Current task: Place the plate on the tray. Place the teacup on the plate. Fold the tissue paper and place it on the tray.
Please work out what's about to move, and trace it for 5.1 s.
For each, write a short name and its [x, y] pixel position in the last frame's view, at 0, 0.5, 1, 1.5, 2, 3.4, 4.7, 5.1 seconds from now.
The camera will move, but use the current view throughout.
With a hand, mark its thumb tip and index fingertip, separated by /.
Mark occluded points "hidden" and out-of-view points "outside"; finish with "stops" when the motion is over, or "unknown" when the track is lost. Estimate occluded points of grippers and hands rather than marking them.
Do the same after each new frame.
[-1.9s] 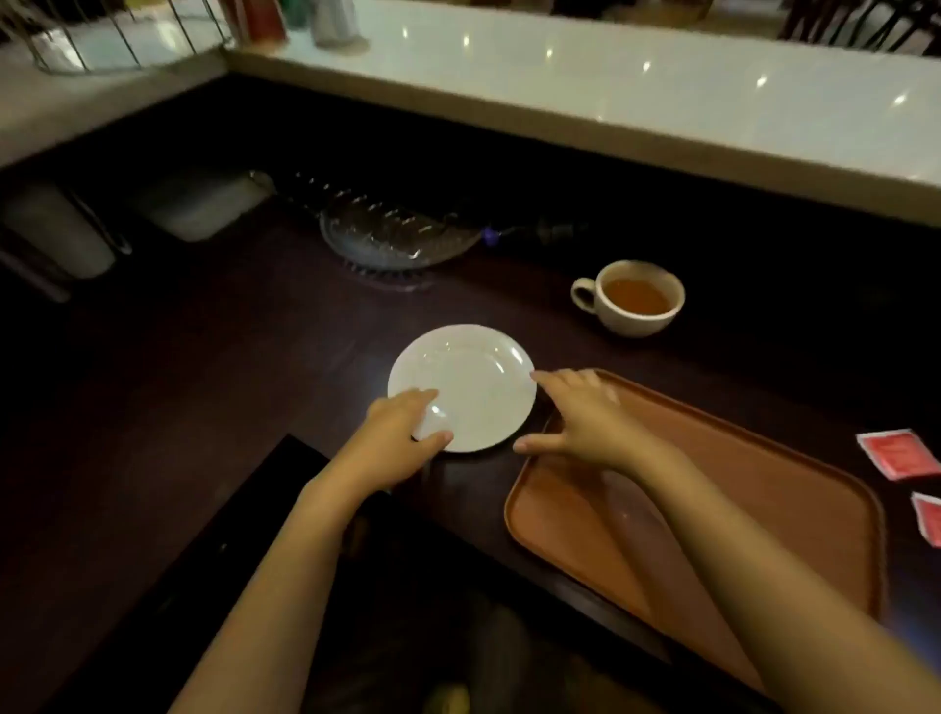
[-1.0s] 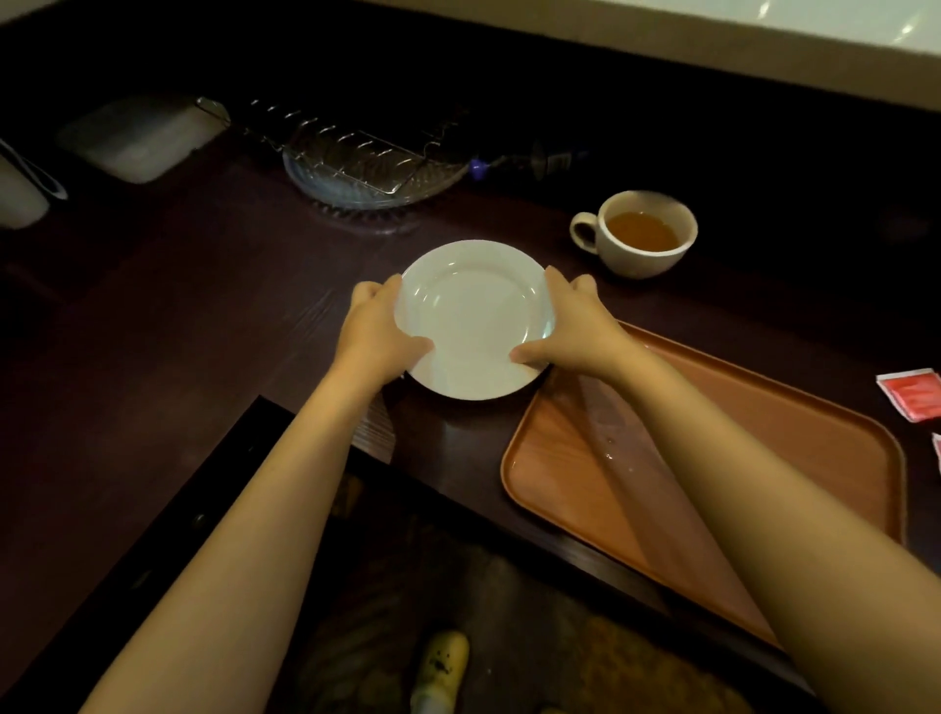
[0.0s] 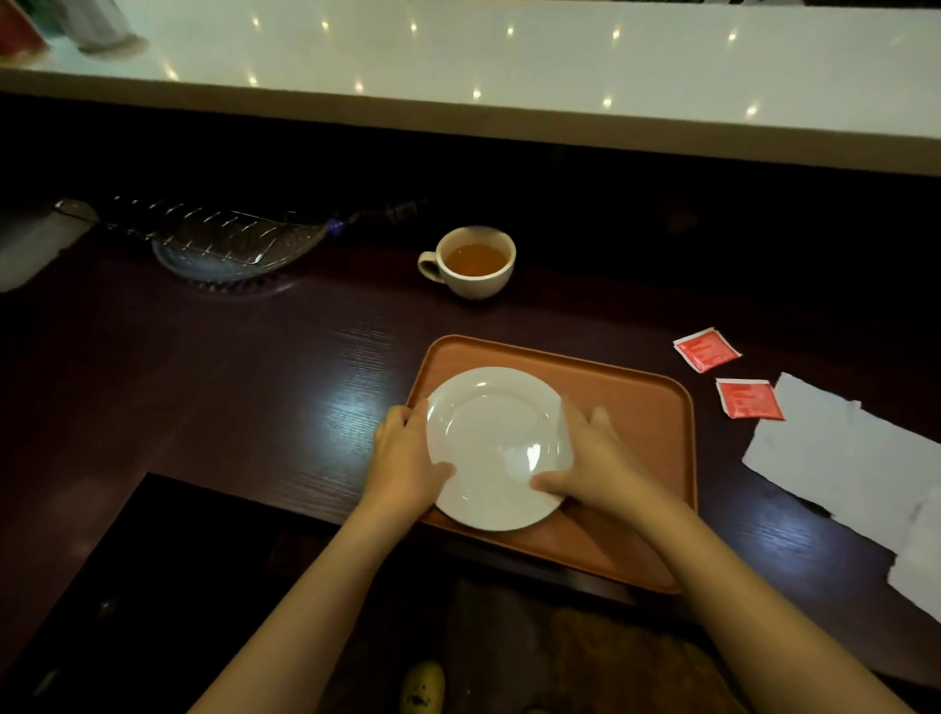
white teacup with tea: [475, 262] [475, 262] [475, 262] [472, 260] [480, 284] [492, 427] hidden [473, 422]
left hand: [451, 458]/[430, 398] [457, 368]/[402, 291] [448, 298]/[421, 239] [453, 294]/[441, 250] [462, 322]/[449, 278] [473, 479]/[457, 396] [911, 365]/[870, 312] outside
right hand: [527, 477]/[549, 395] [529, 376]/[555, 317] [471, 305]/[515, 264] [467, 292]/[504, 254] [480, 318]/[513, 269] [492, 480]/[526, 399] outside outside

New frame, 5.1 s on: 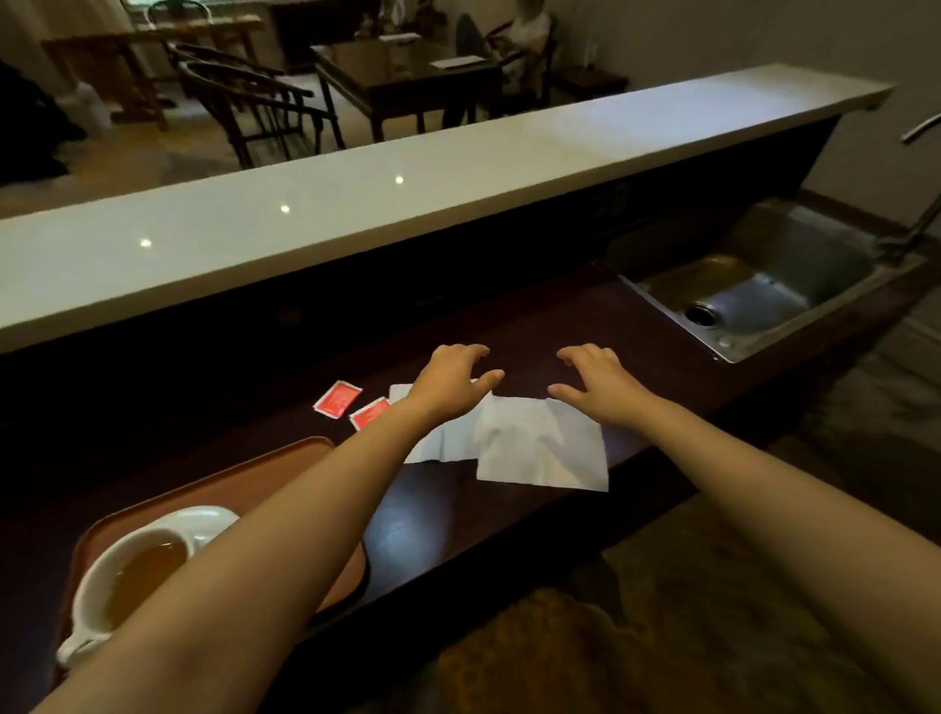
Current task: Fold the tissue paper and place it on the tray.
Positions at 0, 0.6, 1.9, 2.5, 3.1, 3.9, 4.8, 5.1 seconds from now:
white tissue paper: [541, 443] [534, 433] [511, 447] [509, 444] [521, 422] [309, 491] [304, 501] [304, 501]
left hand: [501, 370]/[483, 345] [588, 470]/[560, 451] [490, 459]/[479, 430] [546, 502]/[523, 458] [521, 459]/[515, 439] [292, 522]/[273, 498] [331, 498]/[313, 466] [402, 446]/[396, 422]
right hand: [548, 385]/[560, 350] [581, 440]/[584, 418] [522, 399]/[512, 396] [554, 449]/[540, 415] [537, 408]/[533, 409] [308, 441]/[312, 444] [337, 422]/[333, 397] [425, 395]/[422, 376]

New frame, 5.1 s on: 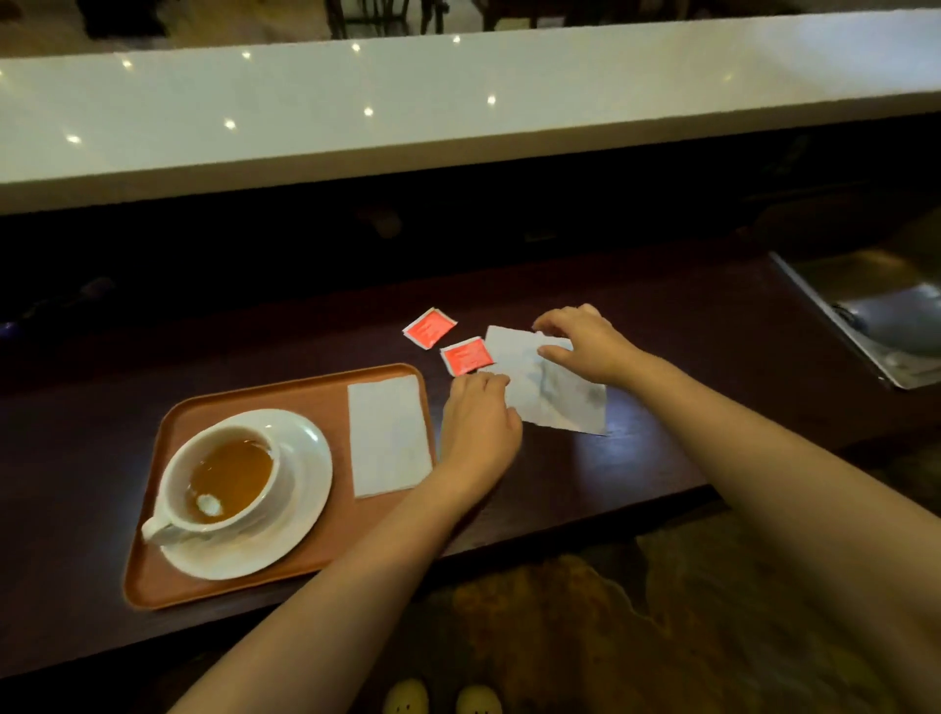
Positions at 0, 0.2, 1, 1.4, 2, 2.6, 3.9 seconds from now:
white tissue paper: [544, 383] [544, 370] [554, 372] [560, 408] [547, 400] [553, 400] [393, 438]
left hand: [510, 400]/[504, 371] [558, 402]/[553, 377] [572, 395]/[576, 394] [520, 389]/[523, 385] [569, 448]/[549, 405] [552, 416]/[555, 393] [381, 469]/[369, 441]
right hand: [539, 347]/[536, 325] [588, 386]/[581, 359] [598, 401]/[588, 375] [574, 377]/[565, 365] [583, 439]/[560, 406] [590, 384]/[582, 383] [411, 361]/[409, 341]

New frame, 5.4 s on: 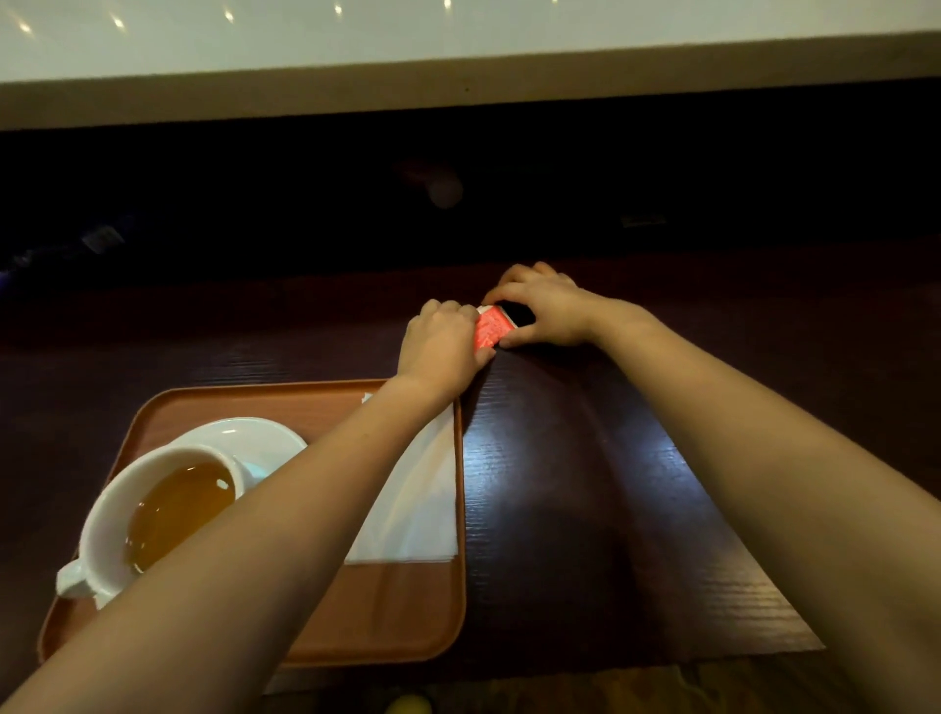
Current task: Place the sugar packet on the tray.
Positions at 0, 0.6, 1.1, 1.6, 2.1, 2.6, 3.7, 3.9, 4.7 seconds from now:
white tissue paper: [413, 501] [413, 501] [413, 501] [413, 501] [413, 501] [413, 501] [413, 501] [389, 473] [394, 477]
red sugar packets: [493, 327] [520, 361] [548, 397] [416, 560] [394, 602] [397, 614] [397, 638] [397, 638] [377, 641]
left hand: [492, 343]/[471, 310] [517, 382]/[507, 334] [546, 415]/[541, 373] [390, 532]/[401, 498] [375, 579]/[380, 539] [399, 614]/[394, 545] [356, 577]/[366, 513] [392, 549]/[391, 490] [344, 619]/[360, 555]
right hand: [497, 343]/[481, 302] [523, 382]/[515, 339] [554, 433]/[553, 367] [431, 559]/[437, 509] [413, 624]/[403, 558] [414, 618]/[395, 553] [440, 530]/[421, 496] [425, 518]/[405, 480] [416, 608]/[397, 569]

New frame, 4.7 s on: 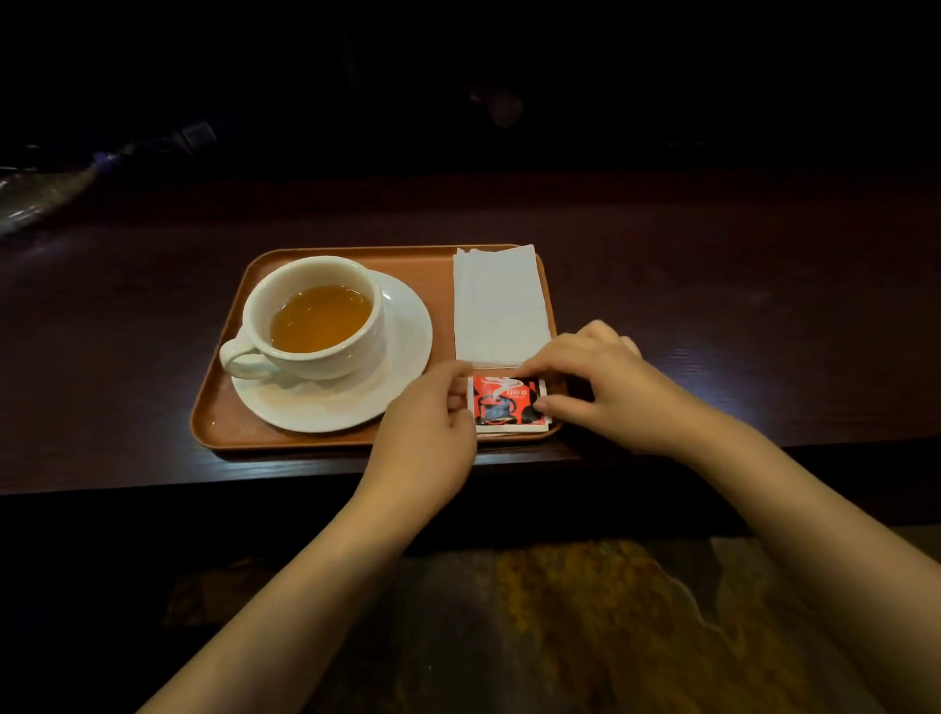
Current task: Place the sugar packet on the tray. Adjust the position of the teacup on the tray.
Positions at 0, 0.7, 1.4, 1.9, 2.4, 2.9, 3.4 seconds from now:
white teacup with tea: [316, 318] [316, 318] [316, 318] [316, 318] [325, 313] [330, 312] [340, 314]
left hand: [471, 397]/[479, 352] [477, 408]/[480, 342] [479, 400]/[476, 345] [248, 393]/[207, 333] [245, 363]/[232, 306] [215, 344]/[224, 296] [237, 334]/[263, 316]
right hand: [530, 396]/[509, 369] [531, 394]/[514, 364] [538, 392]/[518, 354] [381, 339]/[385, 264] [338, 344]/[367, 276] [346, 356]/[385, 283] [389, 377]/[413, 340]

